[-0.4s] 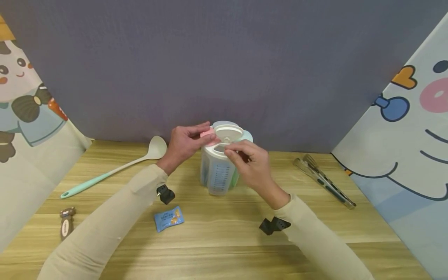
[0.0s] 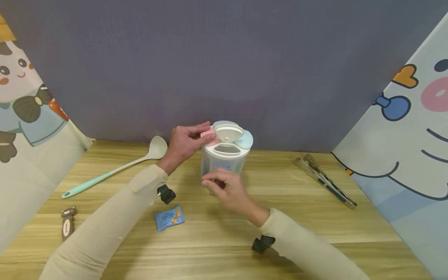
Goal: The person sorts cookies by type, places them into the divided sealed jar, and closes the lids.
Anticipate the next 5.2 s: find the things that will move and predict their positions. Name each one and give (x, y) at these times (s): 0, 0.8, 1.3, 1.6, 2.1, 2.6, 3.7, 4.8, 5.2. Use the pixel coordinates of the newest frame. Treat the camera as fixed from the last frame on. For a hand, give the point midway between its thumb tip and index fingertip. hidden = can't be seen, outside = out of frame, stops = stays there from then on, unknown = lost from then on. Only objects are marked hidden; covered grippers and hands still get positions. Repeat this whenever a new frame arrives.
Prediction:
blue cookie packet: (169, 219) (169, 219) (169, 219) (170, 219) (176, 220) (188, 220) (221, 188) (240, 140) (237, 144)
right hand: (203, 183) (182, 203) (177, 212) (176, 213) (181, 216) (195, 219) (231, 183) (253, 136) (248, 136)

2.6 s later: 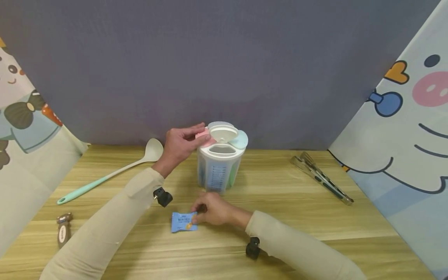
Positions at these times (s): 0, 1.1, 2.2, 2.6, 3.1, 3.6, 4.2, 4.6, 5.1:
blue cookie packet: (184, 222) (216, 189) (234, 140) (231, 144) (224, 147) hidden hidden hidden hidden
right hand: (192, 221) (227, 184) (248, 136) (242, 136) (235, 135) (237, 133) (242, 133) (241, 137) (242, 143)

